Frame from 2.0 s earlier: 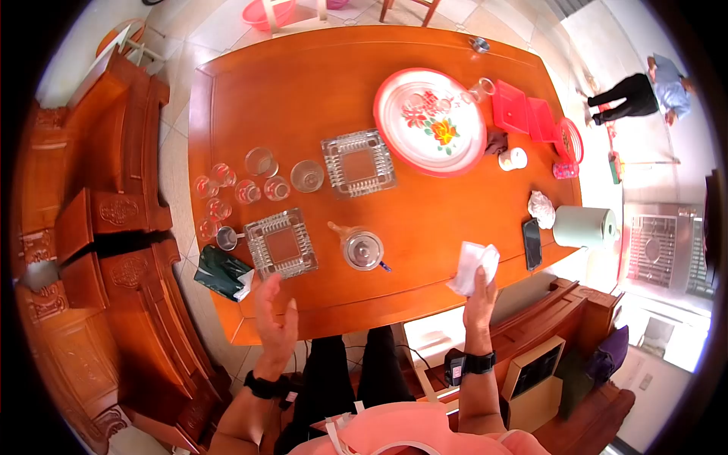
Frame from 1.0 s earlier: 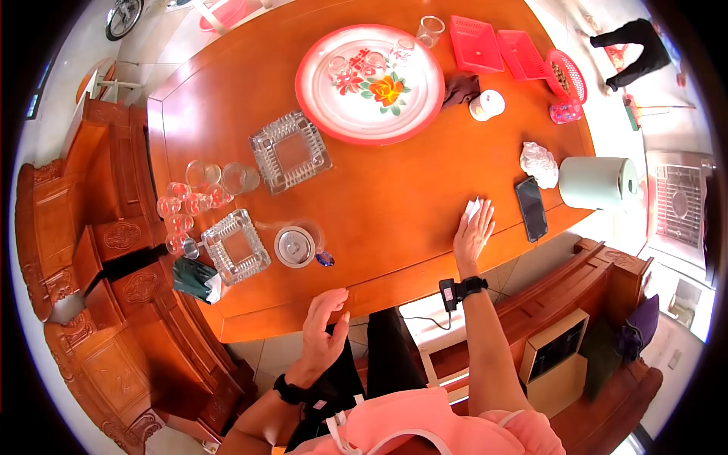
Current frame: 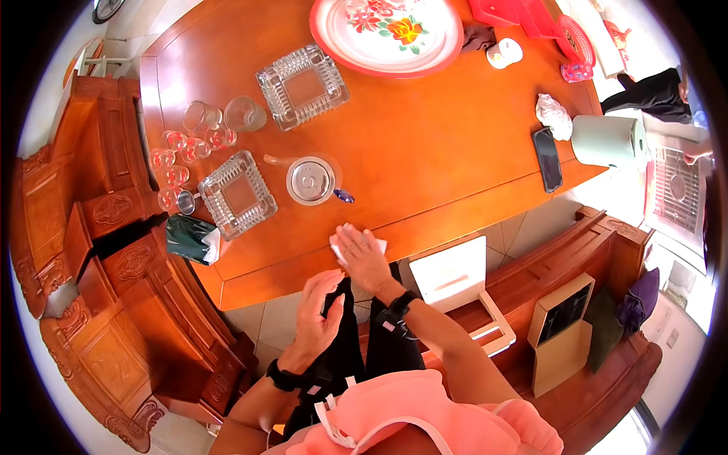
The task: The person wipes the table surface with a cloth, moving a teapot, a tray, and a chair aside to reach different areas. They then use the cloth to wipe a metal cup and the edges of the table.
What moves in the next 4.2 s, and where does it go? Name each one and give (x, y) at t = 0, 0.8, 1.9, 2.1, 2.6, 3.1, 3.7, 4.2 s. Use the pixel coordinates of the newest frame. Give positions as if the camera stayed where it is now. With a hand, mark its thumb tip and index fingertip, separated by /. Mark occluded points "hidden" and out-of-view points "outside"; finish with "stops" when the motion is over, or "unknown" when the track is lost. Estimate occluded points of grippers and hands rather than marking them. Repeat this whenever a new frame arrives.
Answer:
white wiping cloth: (355, 246) (496, 197) (318, 231) (273, 253) (241, 327) (215, 291) (308, 219) (316, 214)
left hand: (341, 299)/(340, 277) (378, 294)/(384, 274) (283, 332)/(274, 315) (261, 341)/(251, 326) (237, 352)/(224, 340) (233, 348)/(222, 336) (249, 337)/(240, 323) (276, 336)/(269, 322)
right hand: (340, 260)/(335, 235) (485, 198)/(503, 183) (305, 241)/(306, 215) (267, 266)/(256, 243) (248, 329)/(235, 321) (225, 287)/(209, 281) (322, 228)/(311, 216) (329, 235)/(316, 218)

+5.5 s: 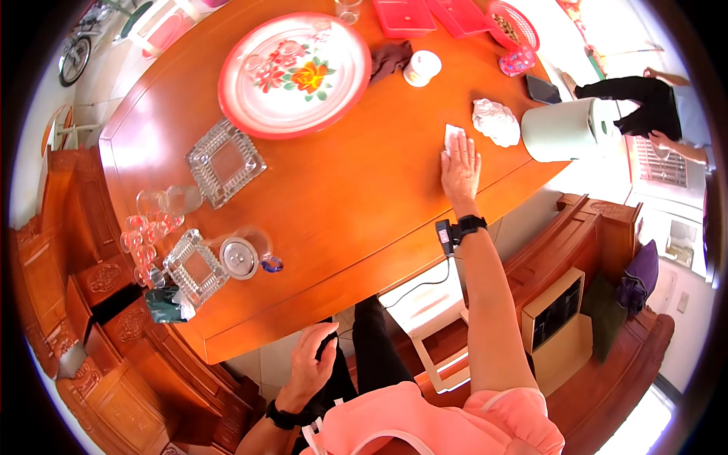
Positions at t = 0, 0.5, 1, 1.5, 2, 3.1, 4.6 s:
white wiping cloth: (455, 141) (494, 168) (533, 180) (415, 229) (401, 161) (390, 105) (292, 274)
left hand: (332, 342)/(334, 326) (365, 328)/(370, 312) (378, 327)/(385, 311) (370, 341)/(377, 326) (330, 352)/(333, 338) (329, 338)/(329, 322) (299, 383)/(294, 372)
right hand: (443, 153)/(454, 133) (484, 179)/(494, 163) (524, 185)/(532, 176) (410, 243)/(410, 221) (393, 175)/(399, 151) (380, 114)/(380, 92) (296, 288)/(276, 276)

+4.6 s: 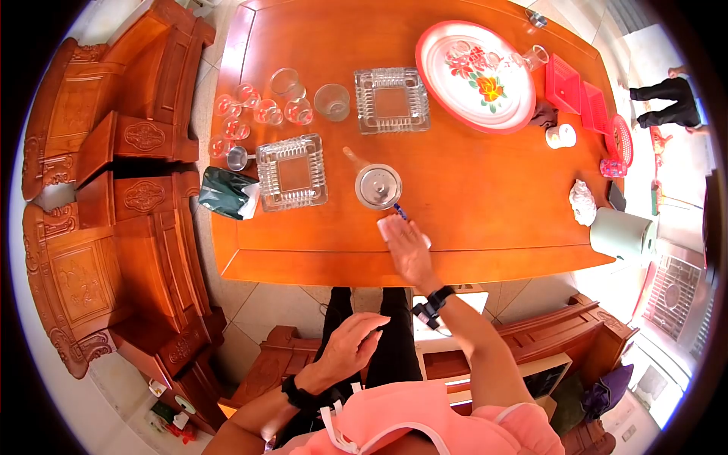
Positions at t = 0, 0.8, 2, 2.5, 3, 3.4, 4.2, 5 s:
white wiping cloth: (398, 231) (350, 245) (552, 256) (552, 246) (557, 178) (507, 194) (472, 180) (311, 255)
left hand: (377, 334)/(385, 320) (326, 339)/(329, 327) (458, 325)/(473, 314) (487, 309)/(500, 297) (486, 298)/(497, 285) (483, 296)/(495, 283) (452, 306)/(462, 291) (334, 339)/(337, 324)
right hand: (392, 245)/(383, 224) (334, 259)/(340, 232) (542, 256)/(557, 251) (546, 242)/(559, 236) (549, 175)/(556, 162) (494, 199)/(499, 179) (455, 187)/(462, 164) (305, 270)/(292, 257)

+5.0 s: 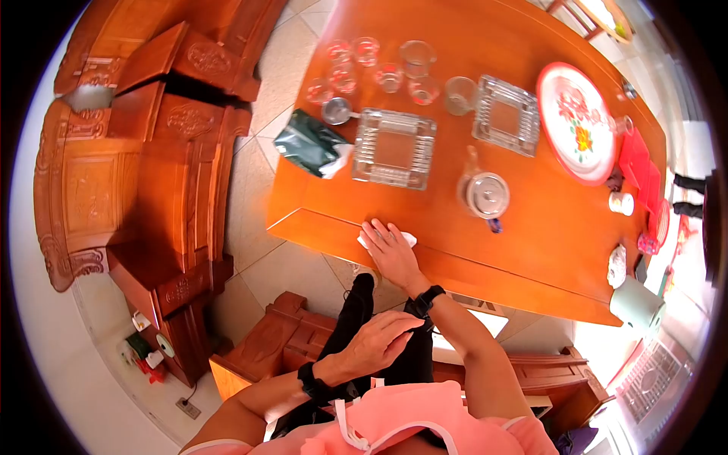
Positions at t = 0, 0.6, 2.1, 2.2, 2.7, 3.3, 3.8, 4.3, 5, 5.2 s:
white wiping cloth: (384, 238) (307, 219) (528, 257) (532, 259) (460, 245) (292, 191) (301, 214) (289, 184) (281, 137) (271, 122)
left hand: (407, 335)/(420, 321) (301, 321)/(300, 306) (527, 280)/(540, 261) (530, 283)/(544, 264) (465, 264)/(470, 240) (308, 200)/(299, 178) (307, 231)/(304, 206) (283, 199)/(294, 181) (273, 138)/(288, 130) (259, 126)/(276, 119)
right hand: (372, 251)/(363, 234) (299, 233)/(288, 218) (522, 289)/(533, 273) (526, 291)/(537, 276) (494, 295)/(509, 278) (413, 287)/(422, 264) (315, 261)/(311, 235) (287, 231)/(293, 204) (267, 146)/(277, 124) (323, 80)/(339, 66)

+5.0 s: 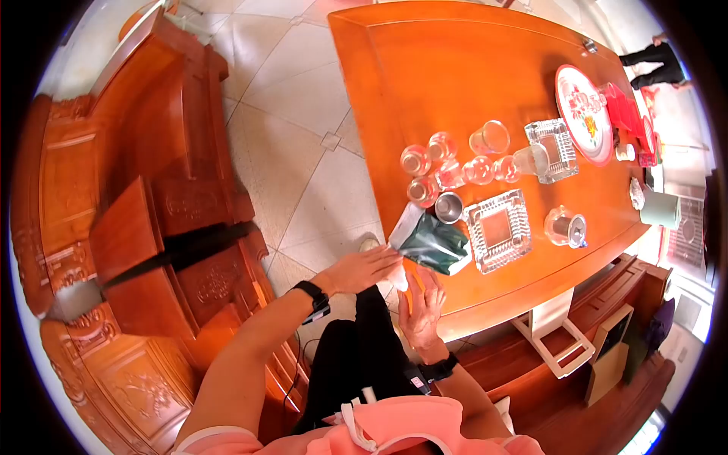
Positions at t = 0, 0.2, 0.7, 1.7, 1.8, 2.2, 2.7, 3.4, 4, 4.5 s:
white wiping cloth: (394, 272) (383, 267) (381, 132) (444, 117) (445, 99) (430, 62) (457, 115) (403, 69) (403, 35) (462, 70)
left hand: (382, 276)/(399, 262) (370, 276)/(388, 261) (374, 146)/(384, 122) (428, 124)/(450, 124) (434, 112)/(453, 108) (425, 74)/(440, 65) (442, 119)/(462, 124) (393, 87)/(413, 72) (380, 38)/(402, 32) (356, 13)/(376, 7)
right hand: (406, 295)/(411, 273) (443, 210)/(458, 190) (446, 181)/(466, 173) (443, 185)/(452, 178) (443, 185)/(453, 178) (459, 201)/(468, 193) (448, 203)/(455, 195) (381, 135)/(391, 125) (375, 40)/(397, 33) (447, 70)/(472, 78)

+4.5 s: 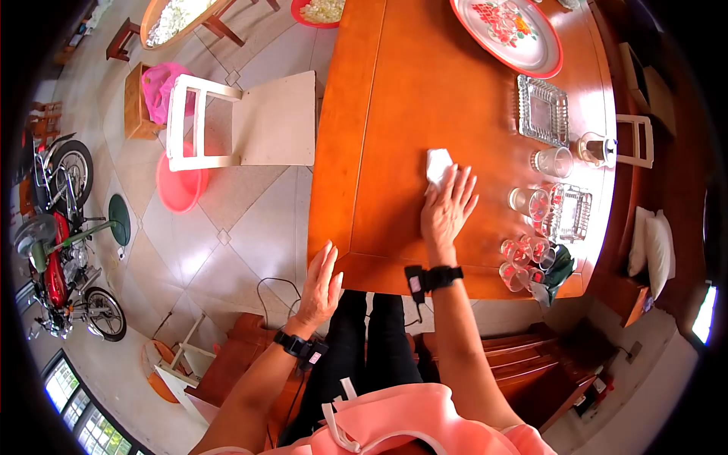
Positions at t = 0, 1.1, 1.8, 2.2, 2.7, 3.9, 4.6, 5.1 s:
white wiping cloth: (439, 168) (371, 185) (448, 204) (507, 172) (463, 93) (372, 114) (374, 146) (376, 151)
white wooden chair: (245, 122) (245, 122) (245, 122) (245, 122) (245, 122) (245, 122) (219, 119) (167, 119)
left hand: (339, 276)/(333, 248) (310, 286)/(299, 261) (310, 293)/(303, 268) (310, 293)/(304, 267) (314, 288)/(309, 263) (171, 193)/(156, 182) (180, 140)/(181, 142) (129, 142)/(128, 143)
right hand: (434, 187)/(456, 166) (376, 205)/(374, 192) (440, 220)/(442, 207) (494, 170)/(504, 165) (444, 107)/(451, 91) (374, 142)/(362, 118) (374, 169)/(366, 146) (374, 169)/(369, 147)

